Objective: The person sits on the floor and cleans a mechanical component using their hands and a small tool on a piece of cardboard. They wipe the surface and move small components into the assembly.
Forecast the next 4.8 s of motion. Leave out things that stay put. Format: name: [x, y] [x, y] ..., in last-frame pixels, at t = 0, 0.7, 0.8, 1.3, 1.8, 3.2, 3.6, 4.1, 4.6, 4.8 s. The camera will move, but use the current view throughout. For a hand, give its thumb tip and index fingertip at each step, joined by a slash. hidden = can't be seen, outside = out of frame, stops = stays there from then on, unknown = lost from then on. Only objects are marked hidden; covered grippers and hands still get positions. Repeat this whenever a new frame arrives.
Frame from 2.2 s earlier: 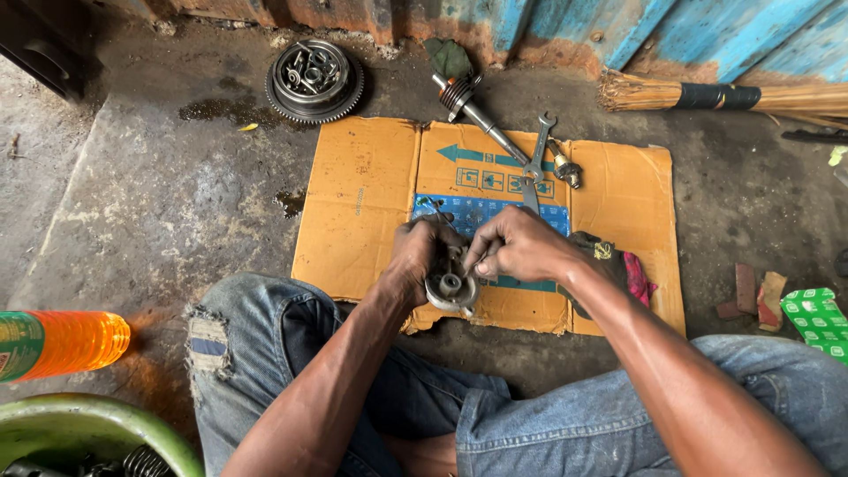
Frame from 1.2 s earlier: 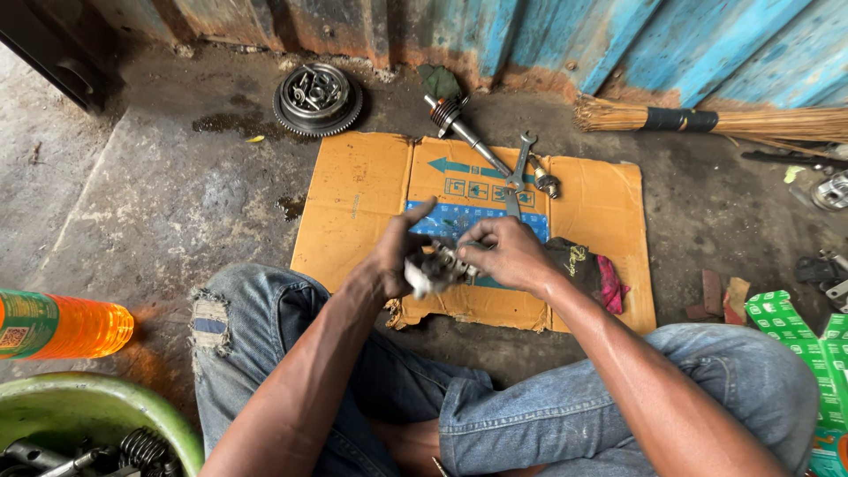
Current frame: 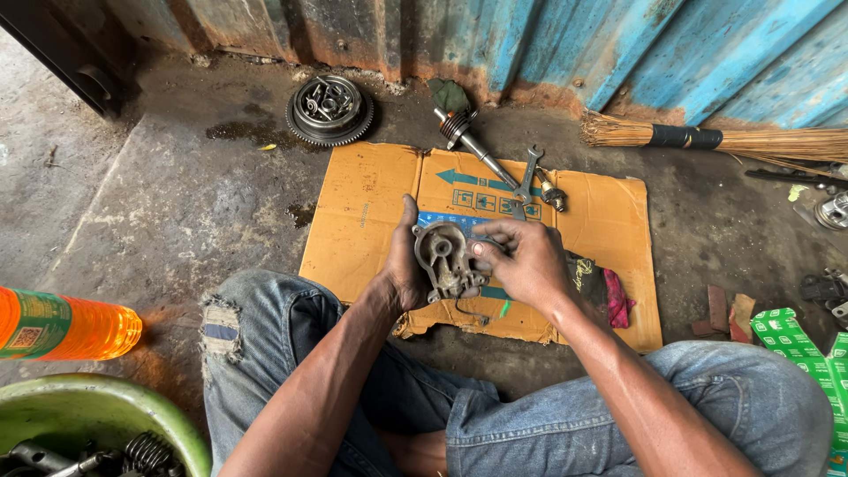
grey metal housing with green-tipped wire: [447, 262] [462, 261] [463, 261] [460, 255] [459, 256] [469, 277] [472, 271] [466, 264] [465, 266] [465, 277]
left hand: [402, 200]/[473, 235] [445, 209]/[483, 239] [448, 210]/[484, 241] [438, 207]/[475, 232] [434, 209]/[473, 231] [465, 223]/[492, 262] [460, 223]/[483, 259] [456, 222]/[480, 250] [462, 227]/[476, 260] [469, 233]/[477, 273]
right hand: [477, 248]/[477, 236] [478, 253]/[476, 252] [482, 244]/[482, 244] [472, 257]/[480, 254] [474, 249]/[477, 239] [490, 247]/[484, 247] [498, 262]/[499, 262] [489, 255]/[501, 263] [489, 252]/[503, 260] [488, 254]/[495, 263]

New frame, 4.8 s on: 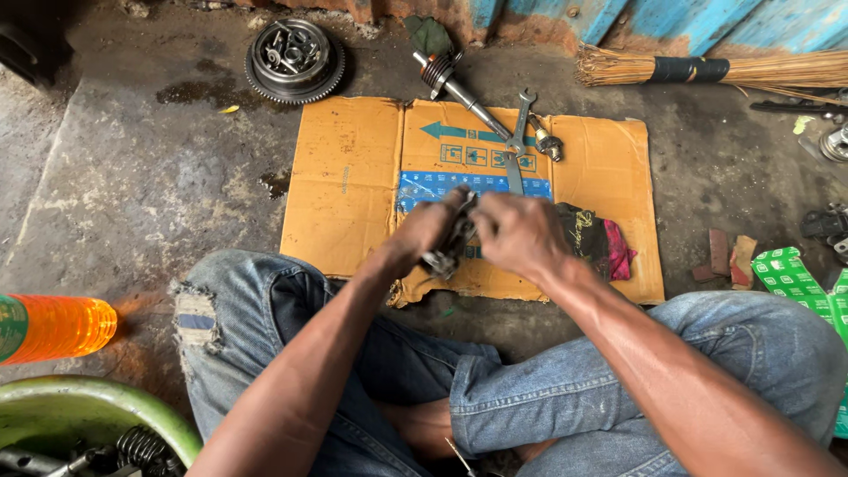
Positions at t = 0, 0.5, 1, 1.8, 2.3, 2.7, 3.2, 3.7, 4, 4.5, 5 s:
grey metal housing with green-tipped wire: [453, 237] [453, 242] [453, 236] [432, 250] [433, 248] [445, 241] [443, 238] [450, 229] [439, 227] [435, 228] [434, 233]
left hand: [455, 189]/[465, 231] [457, 205]/[468, 218] [456, 194]/[458, 221] [461, 220]/[471, 230] [452, 228]/[465, 234] [452, 213]/[471, 220] [455, 199]/[475, 211] [445, 189]/[457, 195] [422, 181]/[448, 188] [429, 172]/[448, 194] [434, 178]/[444, 198]
right hand: [476, 210]/[484, 219] [481, 217]/[489, 220] [482, 222]/[489, 225] [473, 224]/[468, 224] [470, 226]/[474, 228] [475, 235]/[474, 242] [469, 218]/[477, 224] [461, 229]/[470, 249] [460, 218]/[459, 244] [451, 223]/[454, 247] [460, 244]/[463, 252]

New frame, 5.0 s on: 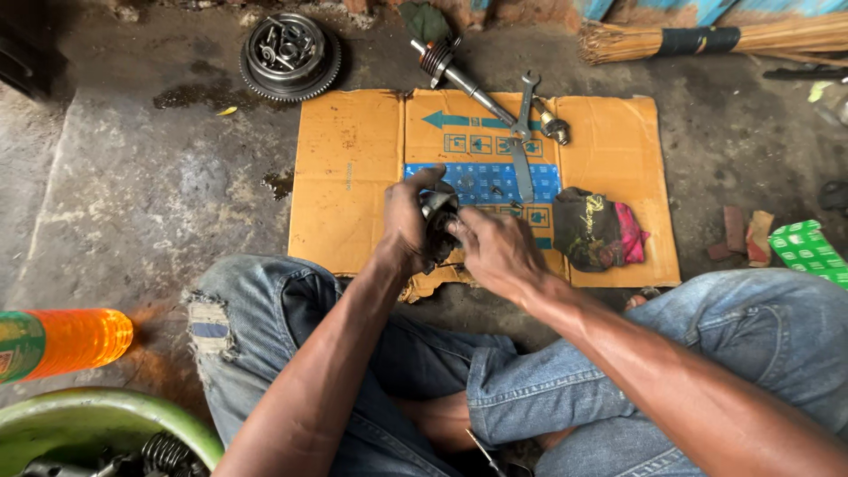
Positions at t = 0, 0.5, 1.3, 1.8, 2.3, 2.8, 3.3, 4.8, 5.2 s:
grey metal housing with green-tipped wire: [439, 224] [442, 225] [447, 238] [450, 251] [454, 249] [449, 247] [439, 219] [436, 218] [439, 224]
small flat grey scraper: hidden [462, 216] hidden hidden hidden hidden [470, 189] hidden hidden
left hand: [435, 167]/[447, 187] [445, 173]/[451, 193] [445, 180]/[454, 207] [467, 194]/[481, 218] [458, 183]/[480, 216] [457, 181]/[483, 215] [416, 160]/[447, 190] [433, 188]/[452, 180] [439, 191]/[453, 189]
right hand: [465, 233]/[469, 242] [459, 225]/[455, 231] [484, 226]/[474, 223] [486, 238]/[455, 229] [483, 235]/[456, 227] [479, 225]/[459, 224] [470, 198]/[469, 197] [456, 195]/[452, 222] [440, 228]/[450, 243]

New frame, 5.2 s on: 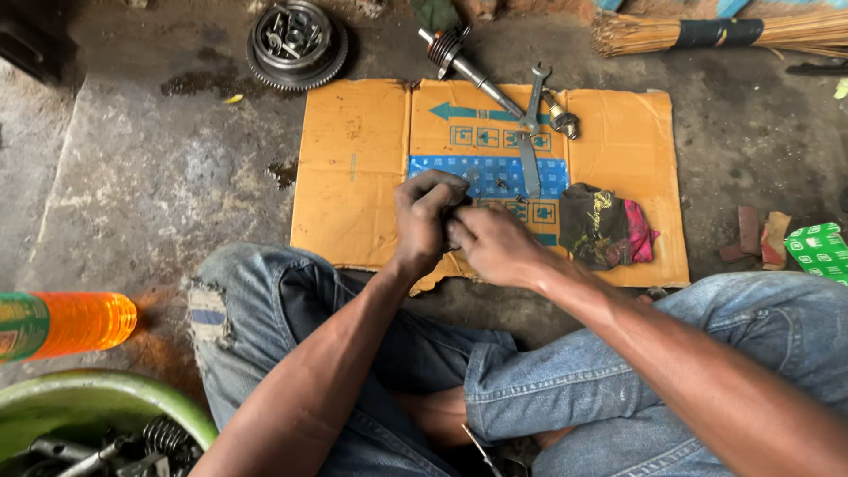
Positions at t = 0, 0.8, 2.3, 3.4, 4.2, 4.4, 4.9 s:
grey metal housing with green-tipped wire: [449, 225] [449, 218] [450, 221] [443, 235] [461, 243] [461, 253] [456, 238]
left hand: [450, 191]/[464, 189] [444, 179]/[458, 182] [445, 183]/[454, 195] [432, 172]/[459, 203] [472, 182]/[489, 219] [470, 206]/[502, 212] [466, 177]/[477, 209]
right hand: [450, 229]/[459, 245] [467, 188]/[467, 211] [455, 245]/[470, 262] [490, 175]/[481, 183] [488, 218]/[502, 212] [501, 222]/[489, 224] [479, 221]/[482, 212]

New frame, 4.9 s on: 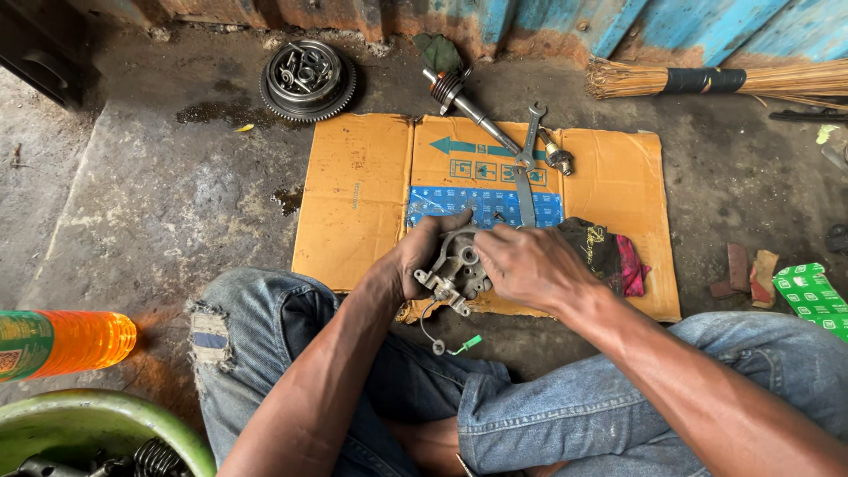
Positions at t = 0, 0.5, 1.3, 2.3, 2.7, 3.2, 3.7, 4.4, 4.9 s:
grey metal housing with green-tipped wire: [457, 269] [460, 263] [459, 278] [458, 274] [460, 263] [455, 250] [464, 253] [463, 254] [457, 255]
small flat grey scraper: hidden hidden hidden hidden [490, 231] [467, 233] [478, 237] hidden hidden
left hand: [469, 210]/[479, 242] [460, 207]/[485, 237] [469, 230]/[495, 241] [467, 217]/[484, 244] [464, 204]/[478, 249] [453, 194]/[469, 213] [468, 207]/[471, 221] [469, 222]/[471, 224] [454, 212]/[462, 221]
right hand: [480, 254]/[482, 245] [486, 243]/[483, 230] [485, 261]/[479, 257] [472, 247]/[472, 239] [483, 238]/[482, 230] [468, 240]/[472, 245] [479, 249]/[475, 250] [464, 257]/[468, 270] [465, 240]/[468, 247]

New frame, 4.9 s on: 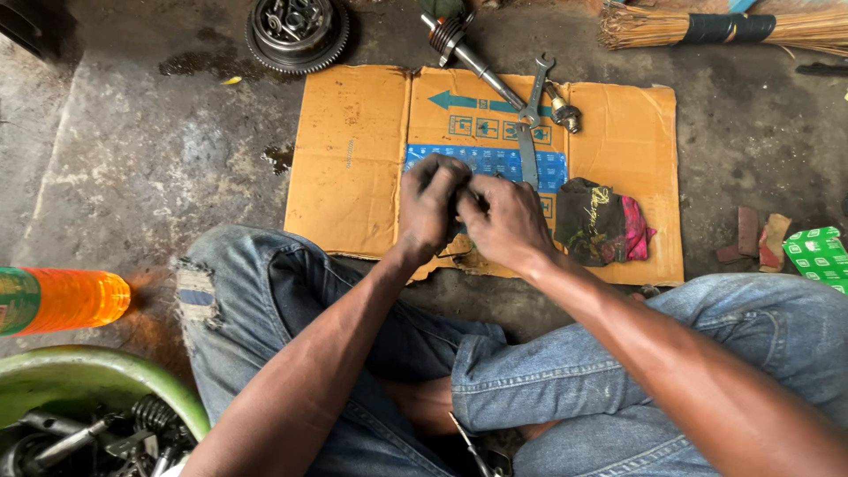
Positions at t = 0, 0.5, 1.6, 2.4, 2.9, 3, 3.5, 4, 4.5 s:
grey metal housing with green-tipped wire: [456, 212] [451, 215] [449, 222] [451, 227] [449, 220] [438, 218] [436, 213] [449, 222] [451, 221]
small flat grey scraper: hidden hidden hidden [475, 200] [466, 219] [462, 216] [459, 213] [468, 218] [469, 203]
left hand: [453, 167]/[461, 176] [451, 172]/[461, 180] [432, 166]/[456, 181] [442, 160]/[458, 192] [436, 159]/[451, 189] [427, 150]/[449, 186] [420, 150]/[445, 181] [432, 161]/[458, 191] [436, 155]/[461, 188]
right hand: [464, 196]/[468, 204] [455, 220]/[460, 233] [467, 197]/[482, 205] [473, 210]/[481, 217] [461, 229]/[472, 235] [458, 221]/[472, 224] [458, 221]/[474, 231] [466, 229]/[473, 235] [468, 216]/[471, 222]

